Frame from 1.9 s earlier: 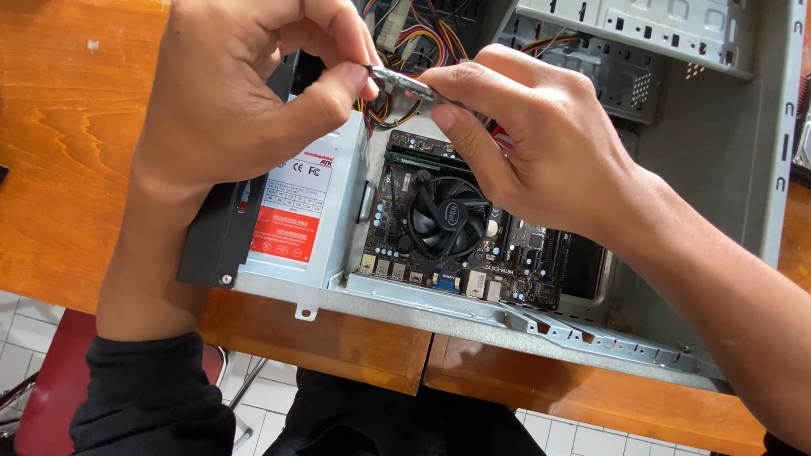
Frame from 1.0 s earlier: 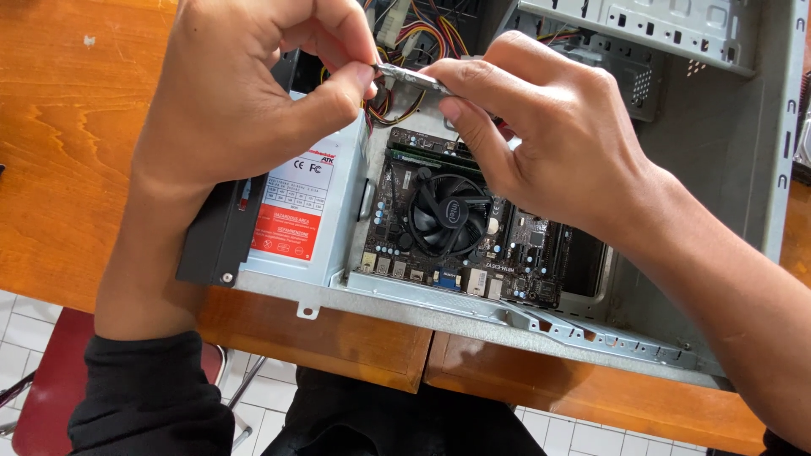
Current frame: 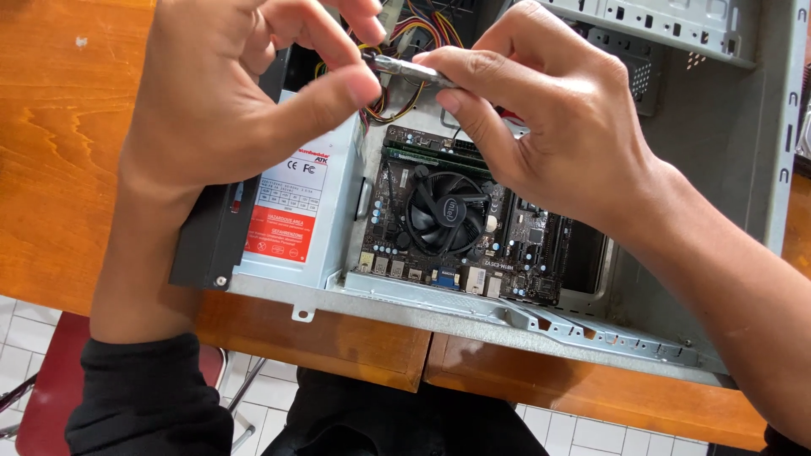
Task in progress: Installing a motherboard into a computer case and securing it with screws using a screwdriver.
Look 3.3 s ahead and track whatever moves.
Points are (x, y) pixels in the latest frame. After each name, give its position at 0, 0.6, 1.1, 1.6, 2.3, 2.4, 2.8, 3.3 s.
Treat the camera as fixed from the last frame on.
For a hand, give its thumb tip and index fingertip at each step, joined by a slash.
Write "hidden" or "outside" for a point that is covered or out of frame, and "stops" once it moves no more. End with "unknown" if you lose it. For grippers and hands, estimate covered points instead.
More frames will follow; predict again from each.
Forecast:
screwdriver with stars-and-stripes handle: (479, 95) (451, 122) (451, 33) (549, 50) (474, 64) (451, 66) (428, 65) (428, 63)
small black screw: (365, 57) (328, 89) (387, 57) (428, 34) (405, 92) (396, 89) (387, 84) (383, 85)
left hand: (381, 72)/(361, 47) (395, 95)/(361, 86) (360, 58)/(326, 33) outside outside outside outside outside
right hand: (444, 89)/(427, 59) (408, 130)/(406, 86) (469, 81)/(494, 27) (582, 96)/(588, 21) (512, 72)/(511, 13) (478, 73)/(472, 35) (452, 81)/(440, 35) (459, 73)/(438, 32)

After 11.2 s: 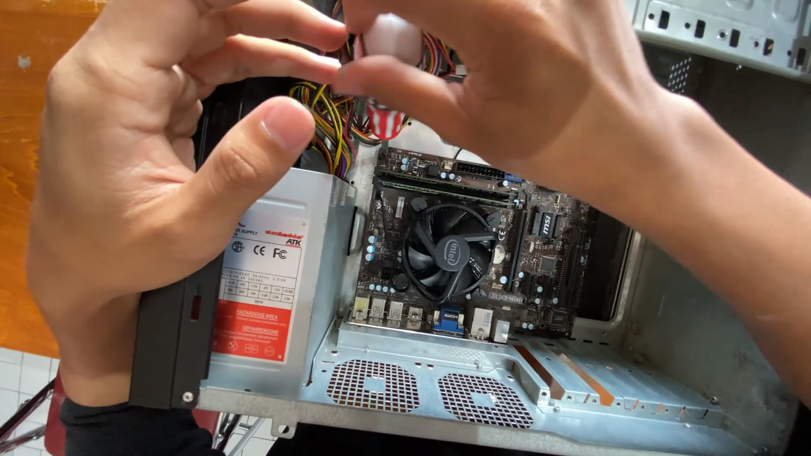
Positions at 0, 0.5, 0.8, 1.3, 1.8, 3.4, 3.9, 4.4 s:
screwdriver with stars-and-stripes handle: (385, 108) (388, 116) (376, 115) (386, 103) (361, 91) (363, 93) (360, 91) (344, 89)
right hand: (346, 78)/(390, 37) (332, 87)/(405, 50) (337, 80)/(342, 15) (341, 103)/(375, 50) (312, 83)/(371, 53) (365, 117)/(343, 20) (360, 113)/(355, 28) (327, 107)/(342, 13)

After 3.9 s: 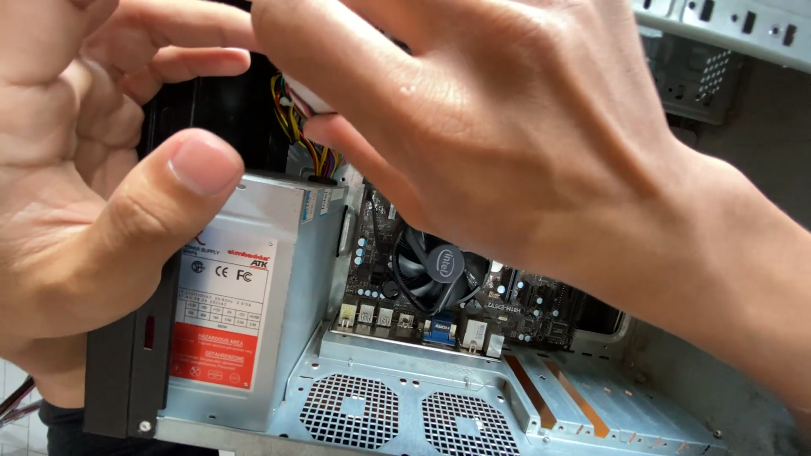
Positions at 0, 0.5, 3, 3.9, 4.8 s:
screwdriver with stars-and-stripes handle: (312, 100) (296, 96) (791, 336) outside (476, 368)
small black screw: hidden hidden (746, 311) outside (321, 345)
right hand: (320, 121)/(290, 25) (281, 114)/(279, 3) (757, 315)/(756, 310) outside (329, 384)/(331, 358)

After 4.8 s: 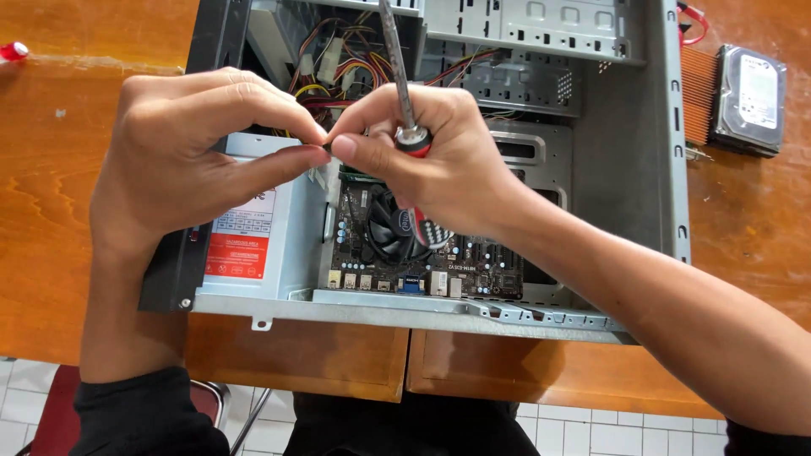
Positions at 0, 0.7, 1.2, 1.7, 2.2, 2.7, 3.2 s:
screwdriver with stars-and-stripes handle: (412, 137) (355, 119) (395, 139) (398, 145) (399, 147) (393, 145) (378, 161)
small black screw: (327, 147) (284, 88) (295, 97) (301, 109) (299, 109) (284, 113) (267, 139)
left hand: (334, 155)/(314, 140) (287, 78)/(277, 79) (297, 85)/(285, 89) (303, 101)/(293, 105) (302, 101)/(290, 105) (306, 126)/(285, 94) (331, 162)/(306, 143)
right hand: (333, 145)/(333, 148) (356, 131)/(366, 149) (362, 137)/(354, 138) (363, 144)/(354, 135) (362, 145)/(351, 134) (357, 149)/(342, 134) (343, 167)/(331, 156)

